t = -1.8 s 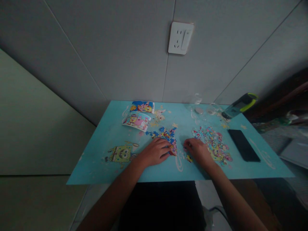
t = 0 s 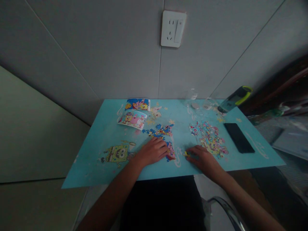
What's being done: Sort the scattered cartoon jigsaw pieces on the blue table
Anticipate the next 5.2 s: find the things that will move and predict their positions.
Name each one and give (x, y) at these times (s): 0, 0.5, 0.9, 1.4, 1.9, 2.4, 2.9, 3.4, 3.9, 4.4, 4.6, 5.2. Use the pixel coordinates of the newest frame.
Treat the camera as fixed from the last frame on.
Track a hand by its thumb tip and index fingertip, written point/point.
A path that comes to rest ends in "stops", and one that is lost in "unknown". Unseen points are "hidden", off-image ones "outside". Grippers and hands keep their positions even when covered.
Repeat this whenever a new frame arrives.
partly assembled jigsaw section: (170, 152) (170, 150) (170, 150) (170, 150) (170, 151) (167, 149) (166, 148) (167, 147) (166, 146) (166, 144) (166, 144) (166, 140)
left hand: (169, 153)/(169, 151) (167, 150)/(171, 145) (158, 138)/(161, 133) (156, 137)/(160, 133) (164, 146)/(166, 138) (166, 147)/(165, 144) (166, 146)/(164, 145) (165, 145)/(165, 144) (165, 145)/(166, 143) (164, 141)/(164, 140) (164, 141)/(164, 140) (162, 139)/(163, 138)
right hand: (189, 157)/(187, 153) (182, 151)/(182, 151) (166, 135)/(166, 135) (171, 146)/(169, 139) (172, 147)/(170, 142) (169, 143)/(169, 143) (170, 142)/(167, 138) (170, 141)/(169, 141) (171, 139)/(170, 139) (170, 141)/(169, 142) (169, 142)/(167, 143) (170, 140)/(168, 139)

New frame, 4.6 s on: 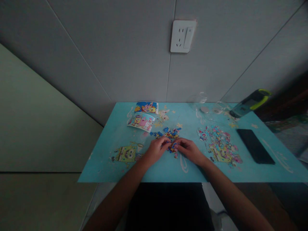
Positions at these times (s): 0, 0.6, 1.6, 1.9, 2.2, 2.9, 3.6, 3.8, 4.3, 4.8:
right hand: (176, 146)/(174, 147) (177, 144)/(175, 143) (177, 144)/(176, 142) (177, 143)/(176, 142) (178, 141)/(177, 141) (175, 140)/(174, 140) (179, 138)/(178, 138) (178, 138)/(177, 139) (175, 141)/(174, 141) (176, 142)/(175, 142)

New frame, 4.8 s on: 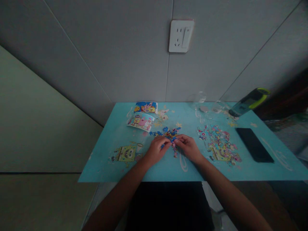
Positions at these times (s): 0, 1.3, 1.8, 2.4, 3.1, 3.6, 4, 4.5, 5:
pile of blue and yellow jigsaw pieces: (169, 134) (169, 134) (169, 134) (169, 134) (169, 134) (169, 134) (164, 138) (166, 135) (163, 137)
left hand: (171, 143)/(171, 145) (164, 139)/(163, 142) (170, 144)/(170, 144) (162, 139)/(163, 139) (167, 140)/(168, 141) (161, 135)/(162, 136) (158, 134)/(160, 135) (161, 136)/(162, 137) (158, 136)/(160, 133)
right hand: (175, 141)/(174, 142) (177, 140)/(176, 141) (173, 144)/(172, 144) (175, 143)/(172, 142) (172, 145)/(170, 141) (174, 138)/(172, 137) (168, 138)/(164, 136) (168, 140)/(169, 145) (168, 139)/(165, 129)

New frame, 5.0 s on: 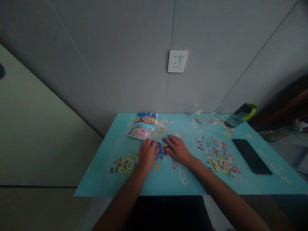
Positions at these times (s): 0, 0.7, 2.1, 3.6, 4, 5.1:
pink and light blue cartoon picture card: (141, 132) (141, 132) (141, 132) (211, 128) (213, 129) (213, 129)
pile of blue and yellow jigsaw pieces: (162, 148) (168, 154) (172, 156) (175, 156) stops
left hand: (158, 147)/(159, 144) (160, 161)/(162, 150) (166, 159)/(168, 148) (181, 170)/(185, 155) (179, 164)/(182, 151) (181, 160)/(184, 151)
right hand: (167, 150)/(165, 140) (180, 167)/(177, 163) (175, 168)/(175, 150) (217, 132)/(224, 119) (222, 132)/(232, 122) (202, 149)/(199, 141)

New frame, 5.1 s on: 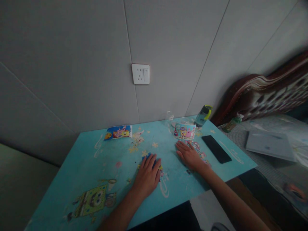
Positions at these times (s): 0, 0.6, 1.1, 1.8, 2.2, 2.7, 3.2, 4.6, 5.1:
dark blue cartoon picture card: (118, 133) (118, 133) (118, 133) (137, 137) (140, 139) stops
pile of blue and yellow jigsaw pieces: (154, 167) (151, 162) (144, 169) (151, 165) stops
left hand: (160, 171)/(163, 161) (159, 167)/(159, 152) (122, 161)/(127, 150) (142, 146)/(143, 141) (128, 151)/(128, 156) (126, 156)/(122, 164) (127, 157)/(122, 165) (127, 155)/(128, 158) (141, 154)/(143, 143)
right hand: (179, 153)/(175, 146) (160, 180)/(155, 161) (144, 175)/(140, 160) (157, 153)/(151, 155) (172, 141)/(168, 148) (164, 145)/(164, 153) (164, 146)/(163, 153) (162, 149)/(162, 156) (162, 154)/(164, 161)

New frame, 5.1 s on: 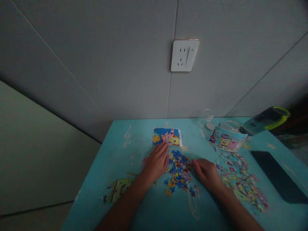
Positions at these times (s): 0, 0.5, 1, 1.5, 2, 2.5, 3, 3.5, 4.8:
dark blue cartoon picture card: (167, 137) (166, 138) (153, 141) (153, 140) (154, 140) (152, 140) stops
pile of blue and yellow jigsaw pieces: (180, 172) (180, 172) (180, 172) (180, 172) (173, 169) (177, 173) (176, 175) (175, 174) (182, 175)
left hand: (168, 157)/(172, 145) (167, 156)/(169, 144) (151, 156)/(154, 146) (153, 156)/(155, 147) (154, 156)/(156, 149) (153, 156)/(156, 149) (153, 158)/(155, 149) (153, 157)/(156, 149) (178, 179)/(179, 168)
right hand: (194, 164)/(195, 172) (197, 163)/(199, 171) (185, 173)/(188, 182) (187, 173)/(185, 174) (173, 172)/(170, 157) (175, 162)/(170, 152) (177, 163)/(171, 154) (178, 166)/(171, 155) (179, 155)/(178, 154)

